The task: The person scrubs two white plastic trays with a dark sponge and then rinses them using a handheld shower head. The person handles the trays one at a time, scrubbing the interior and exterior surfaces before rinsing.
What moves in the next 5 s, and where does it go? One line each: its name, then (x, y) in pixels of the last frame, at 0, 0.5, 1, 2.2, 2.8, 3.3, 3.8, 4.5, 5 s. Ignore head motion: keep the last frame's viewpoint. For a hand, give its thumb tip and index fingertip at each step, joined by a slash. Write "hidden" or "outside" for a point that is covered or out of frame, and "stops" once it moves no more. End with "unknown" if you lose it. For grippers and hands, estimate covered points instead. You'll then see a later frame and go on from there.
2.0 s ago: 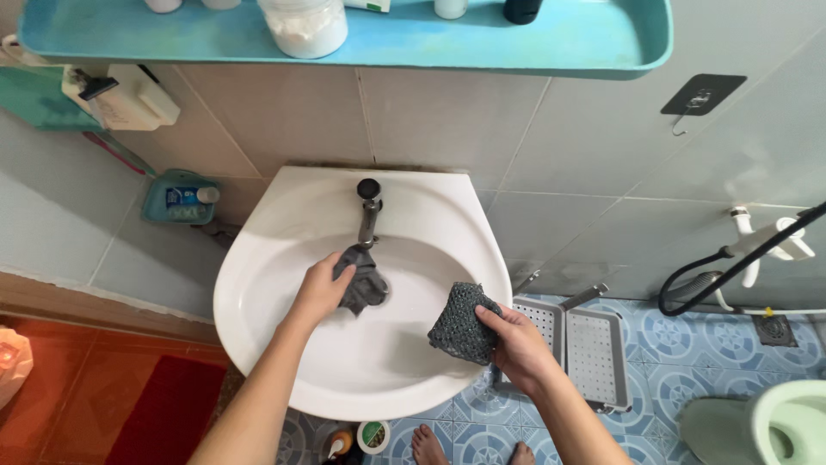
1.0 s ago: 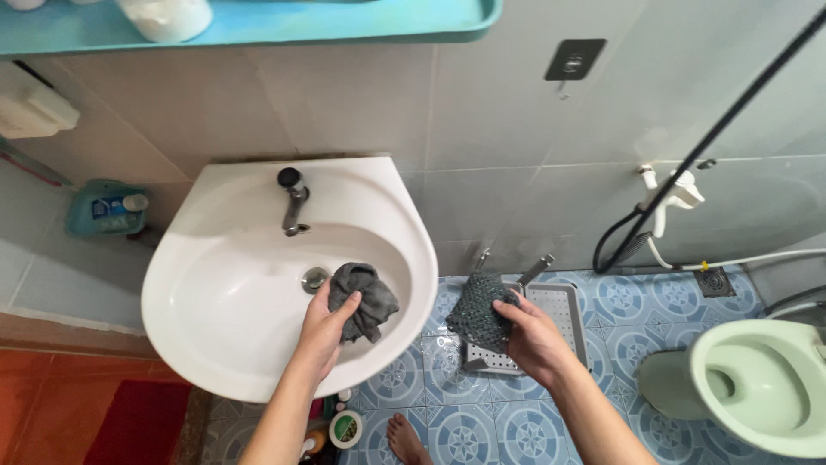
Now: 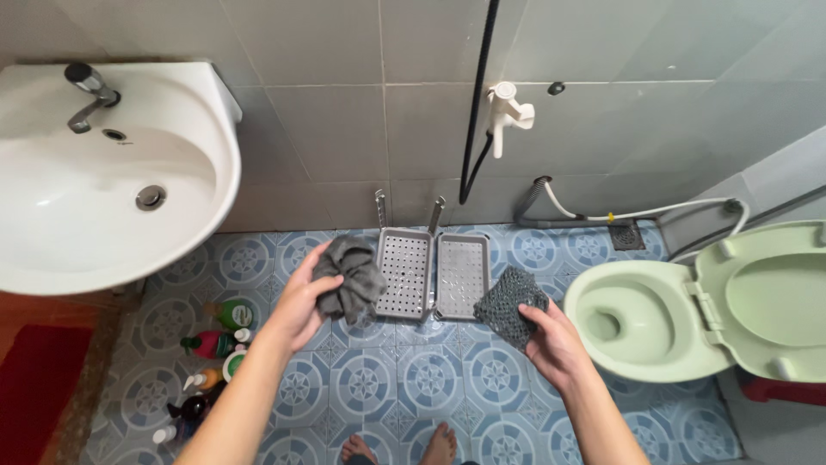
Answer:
dark grey cloth: (348, 278) (369, 336) (405, 350) (369, 352) (290, 386) stops
dark mesh scrubbing sponge: (511, 306) (511, 330) (487, 320) (493, 307) (492, 311) hidden hidden (501, 310) (495, 314)
left hand: (340, 277)/(340, 243) (365, 323)/(366, 306) (403, 345)/(404, 330) (367, 349)/(375, 339) (289, 383)/(285, 372) (283, 381)/(278, 372) (298, 365)/(289, 351) (381, 362)/(375, 353) (423, 350)/(421, 326)
right hand: (524, 307)/(518, 291) (523, 330)/(517, 314) (495, 319)/(491, 309) (499, 307)/(497, 298) (498, 310)/(497, 307) (484, 310)/(484, 308) (492, 301)/(489, 298) (509, 311)/(506, 305) (503, 314)/(499, 309)

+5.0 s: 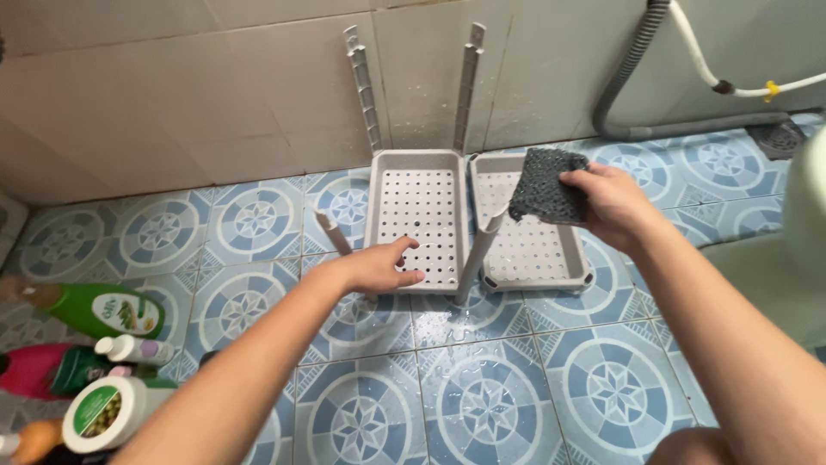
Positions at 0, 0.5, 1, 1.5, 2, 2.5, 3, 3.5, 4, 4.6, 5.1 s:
dark mesh scrubbing sponge: (550, 186) (556, 190) (590, 200) (593, 205) (615, 217) (599, 217) (585, 269) (638, 227) (651, 226) (642, 218) (640, 214)
perforated plastic tray with four posts: (417, 221) (414, 218) (396, 210) stops
perforated plastic tray without posts: (529, 226) (529, 226) (529, 226) (529, 226) (528, 224) (525, 299) (535, 329) (544, 262) (589, 140) (582, 118) (607, 65)
left hand: (421, 279)/(415, 246) (473, 280)/(459, 247) (434, 273)/(429, 264) (465, 305)/(457, 304) (513, 299)/(520, 292) (459, 328)/(469, 326) (470, 347)/(436, 318) (504, 257)/(481, 236) (559, 190)/(567, 151) (570, 131)/(574, 115) (581, 93)/(584, 80)
right hand: (568, 176)/(557, 175) (575, 178)/(559, 171) (611, 191)/(596, 181) (616, 194)/(601, 187) (637, 208)/(621, 201) (617, 203)/(597, 195) (594, 254)/(576, 247) (656, 217)/(640, 209) (669, 214)/(654, 207) (664, 206)/(648, 200) (662, 204)/(647, 195)

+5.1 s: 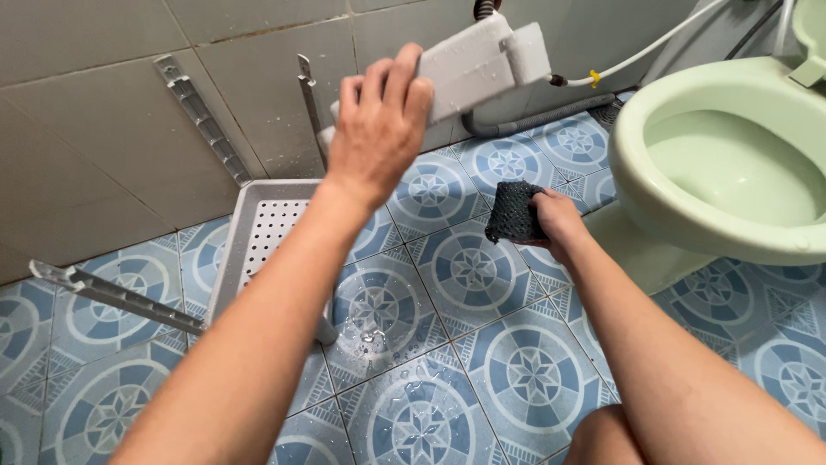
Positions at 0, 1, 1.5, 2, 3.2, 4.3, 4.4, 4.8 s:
dark mesh scrubbing sponge: (516, 213) (534, 218) (508, 239) (458, 276) (462, 298) (383, 321) (382, 321) (470, 294)
perforated plastic tray without posts: (445, 80) (412, 208) (427, 325) stops
left hand: (416, 114)/(413, 102) (376, 234)/(354, 201) (365, 346)/(343, 319) (372, 350)/(351, 333) (375, 366)/(344, 323) stops
right hand: (532, 201)/(518, 194) (553, 206)/(542, 201) (521, 223)/(507, 221) (468, 266)/(454, 257) (455, 322)/(454, 291) (394, 345)/(377, 320) (391, 348)/(373, 323) (469, 318)/(458, 285)

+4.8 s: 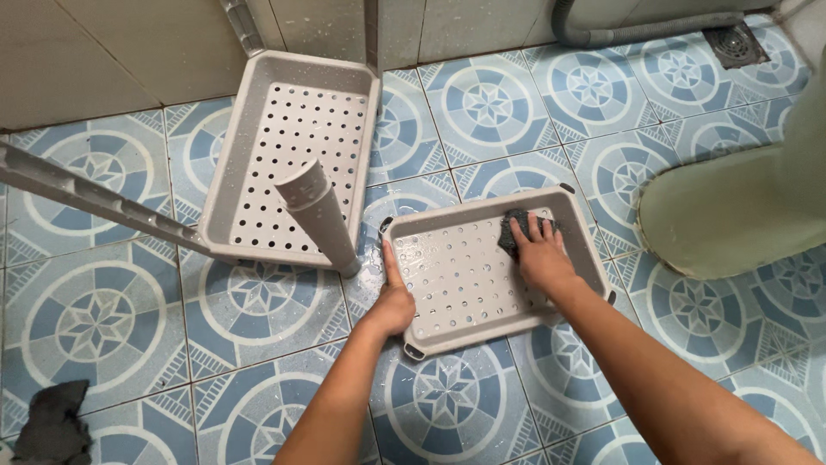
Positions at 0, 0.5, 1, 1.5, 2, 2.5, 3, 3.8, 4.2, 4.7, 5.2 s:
dark mesh scrubbing sponge: (524, 231) (416, 257) (436, 248) (420, 253) (418, 243) (415, 241) (433, 309) (459, 305) (424, 297) (485, 235) (472, 250)
left hand: (406, 296)/(378, 242) (397, 281)/(377, 231) (400, 283)/(373, 236) (399, 283)/(374, 235) (400, 285)/(375, 236) (399, 288)/(375, 235) (399, 284)/(376, 232) (392, 286)/(370, 235) (403, 303)/(373, 248) (405, 306)/(374, 247) (412, 301)/(376, 246)
right hand: (518, 258)/(511, 219) (419, 282)/(400, 256) (431, 264)/(419, 239) (413, 275)/(400, 246) (411, 268)/(400, 239) (416, 256)/(399, 233) (430, 299)/(415, 295) (464, 308)/(450, 309) (426, 321)/(411, 303) (482, 268)/(463, 233) (478, 295)/(459, 257)

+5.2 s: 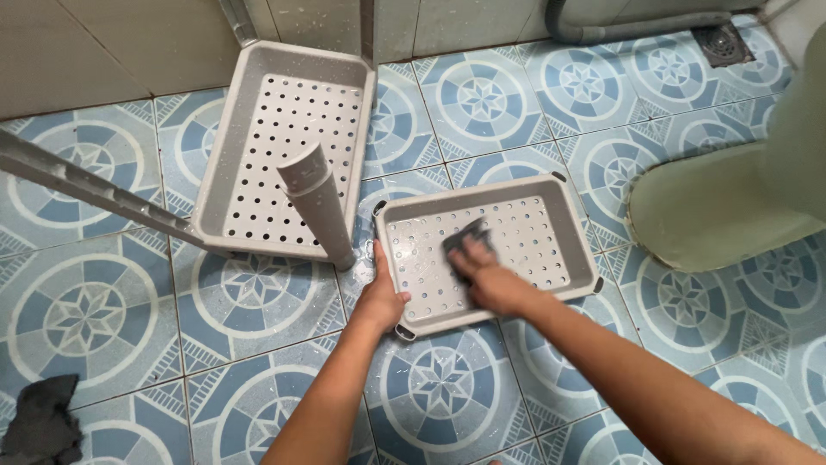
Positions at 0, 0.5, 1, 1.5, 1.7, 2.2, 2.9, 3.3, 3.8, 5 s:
dark mesh scrubbing sponge: (469, 245) (421, 257) (465, 235) (504, 251) (490, 230) (497, 233) (483, 236) (464, 245) (489, 235) (481, 279)
left hand: (408, 297)/(372, 241) (406, 298)/(369, 241) (417, 308)/(372, 239) (422, 318)/(385, 227) (421, 319)/(390, 226) (414, 311)/(389, 228) stops
right hand: (475, 291)/(456, 252) (419, 297)/(402, 268) (449, 253)/(438, 230) (500, 275)/(488, 241) (465, 251)/(478, 217) (490, 254)/(487, 222) (473, 251)/(475, 223) (459, 263)/(462, 235) (476, 253)/(481, 228) (484, 287)/(472, 271)

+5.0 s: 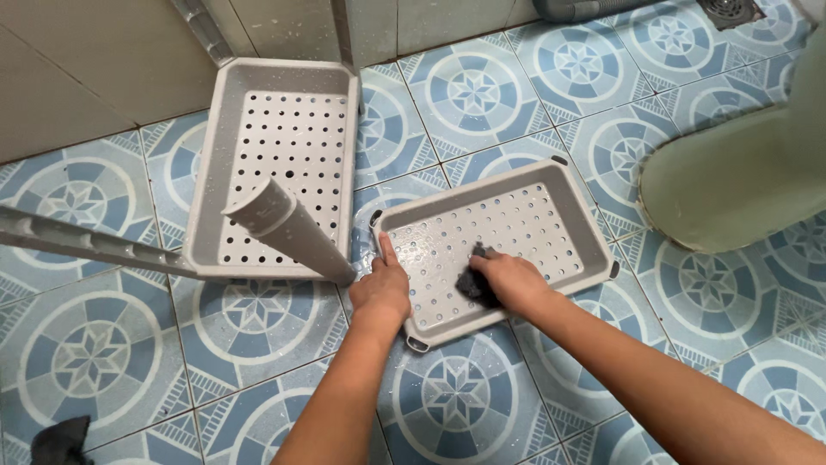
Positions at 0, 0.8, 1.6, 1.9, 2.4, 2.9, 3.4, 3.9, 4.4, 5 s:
dark mesh scrubbing sponge: (479, 276) (433, 305) (429, 299) (536, 268) (461, 290) (541, 264) (535, 269) (488, 256) (542, 233) (488, 253)
left hand: (406, 314)/(375, 234) (398, 299)/(375, 233) (399, 300)/(375, 233) (400, 301)/(376, 234) (401, 303)/(377, 234) (407, 313)/(377, 234) (408, 313)/(378, 235) (403, 297)/(380, 234) (410, 312)/(381, 235) (412, 315)/(382, 235)
right hand: (483, 285)/(470, 269) (446, 315)/(441, 310) (428, 319)/(433, 312) (538, 277)/(537, 273) (467, 311)/(466, 298) (543, 275)/(541, 259) (528, 275)/(529, 268) (487, 283)/(474, 265) (542, 265)/(528, 229) (491, 291)/(485, 250)

